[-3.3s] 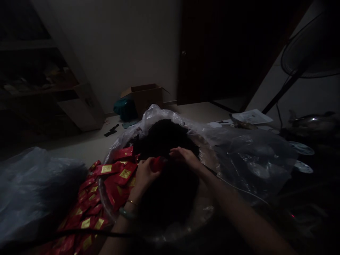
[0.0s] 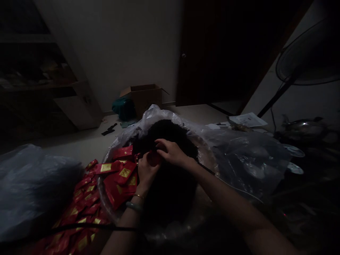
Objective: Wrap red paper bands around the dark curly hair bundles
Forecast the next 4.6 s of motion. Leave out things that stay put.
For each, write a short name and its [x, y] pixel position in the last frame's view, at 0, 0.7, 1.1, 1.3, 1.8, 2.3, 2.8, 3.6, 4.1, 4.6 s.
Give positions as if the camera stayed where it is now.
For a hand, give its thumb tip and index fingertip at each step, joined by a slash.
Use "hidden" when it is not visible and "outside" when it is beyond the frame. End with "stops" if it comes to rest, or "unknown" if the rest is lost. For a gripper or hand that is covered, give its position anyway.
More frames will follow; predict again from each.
left hand: [159, 161]/[151, 152] [160, 162]/[154, 156] [157, 159]/[146, 149] [156, 159]/[147, 151] [157, 159]/[150, 149] [155, 159]/[148, 151] [153, 159]/[154, 157] [156, 163]/[160, 162] stops
right hand: [158, 153]/[153, 145] [161, 147]/[160, 151] [164, 176]/[168, 152] [158, 175]/[158, 154] [165, 170]/[161, 160] [162, 162]/[163, 151] [170, 141]/[170, 144] [161, 137]/[157, 141] [161, 156]/[157, 155] [165, 147]/[159, 146]

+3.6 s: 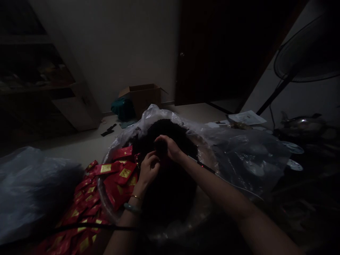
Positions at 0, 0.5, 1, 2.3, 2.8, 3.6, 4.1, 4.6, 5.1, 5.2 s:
red foil pouch with gold label: [157, 156] [158, 158] [158, 156] [169, 170] [168, 168] [166, 167] [169, 167] [165, 166] [170, 170] [169, 167]
left hand: [156, 163]/[160, 161] [156, 162]/[160, 161] [157, 161]/[161, 160] [176, 177]/[174, 168] [175, 175]/[172, 167] [172, 172]/[170, 167] [175, 176]/[173, 171] [172, 171]/[169, 165] [176, 177]/[174, 170] [175, 175]/[173, 169]
right hand: [160, 136]/[157, 141] [161, 156]/[156, 155] [164, 147]/[159, 146] [168, 159]/[172, 164] [166, 160]/[166, 163] [175, 153]/[173, 153] [170, 167]/[176, 167] [177, 154]/[175, 152] [171, 168]/[166, 159] [172, 167]/[167, 157]

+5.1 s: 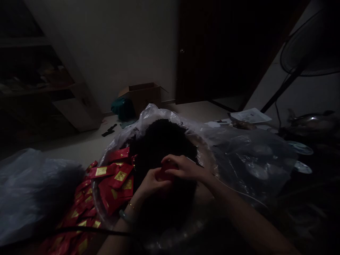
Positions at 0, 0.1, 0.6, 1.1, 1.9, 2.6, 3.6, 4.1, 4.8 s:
red foil pouch with gold label: [165, 174] [164, 171] [163, 176] [161, 181] [158, 178] [162, 180] [155, 174] [159, 177] [162, 185]
black corded heat sealer: [204, 170] [204, 170] [204, 170] [204, 170] [204, 170] [204, 170] [188, 160] [181, 156] [169, 166]
left hand: [171, 181]/[171, 174] [170, 179]/[169, 172] [168, 178]/[168, 169] [160, 165]/[167, 171] [151, 165]/[158, 171] [161, 164]/[163, 172] [158, 161]/[160, 163] [166, 169]/[166, 168] [157, 160]/[169, 169]
right hand: [166, 172]/[161, 163] [167, 172]/[162, 160] [168, 180]/[167, 174] [169, 180]/[166, 171] [164, 182]/[162, 172] [164, 163]/[166, 164] unknown

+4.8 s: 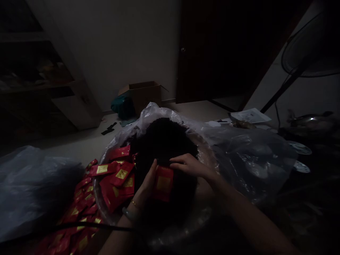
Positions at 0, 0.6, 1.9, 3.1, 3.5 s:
black corded heat sealer: [171, 164] [171, 162] [171, 164] [199, 163] [200, 164]
left hand: [159, 159]/[170, 167] [153, 157]/[168, 160] [154, 156]/[168, 163] [159, 158]/[162, 163] [163, 161]/[165, 171]
right hand: [170, 165]/[167, 165] [171, 163]/[169, 162] [170, 166]/[169, 165] [190, 159]/[191, 159] [164, 164]/[166, 166]

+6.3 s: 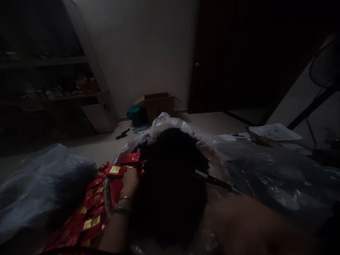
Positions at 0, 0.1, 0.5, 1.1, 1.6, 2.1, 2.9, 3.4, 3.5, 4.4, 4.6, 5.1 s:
red foil pouch with gold label: hidden hidden hidden hidden [168, 178] [171, 169] [166, 170] [167, 170] [166, 172] [162, 205] [160, 199] [168, 183]

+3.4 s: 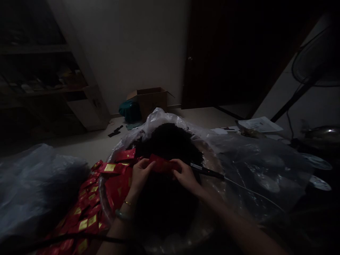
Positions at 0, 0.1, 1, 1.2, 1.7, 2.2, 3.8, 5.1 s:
red foil pouch with gold label: [163, 165] [163, 166] [160, 199] [158, 193] [165, 177] [171, 163] [169, 170] [152, 159]
left hand: [155, 161]/[153, 161] [154, 161]/[153, 163] [158, 166]/[158, 177] [157, 166]/[158, 177] [171, 177]/[166, 189] [160, 162]/[167, 167] [166, 176]/[165, 164] [155, 163]/[148, 153]
right hand: [172, 171]/[168, 162] [172, 173]/[167, 163] [163, 187]/[161, 194] [161, 188]/[161, 189] [160, 202]/[166, 202] [172, 166]/[167, 162] [176, 153]/[168, 170] [152, 174]/[155, 161]

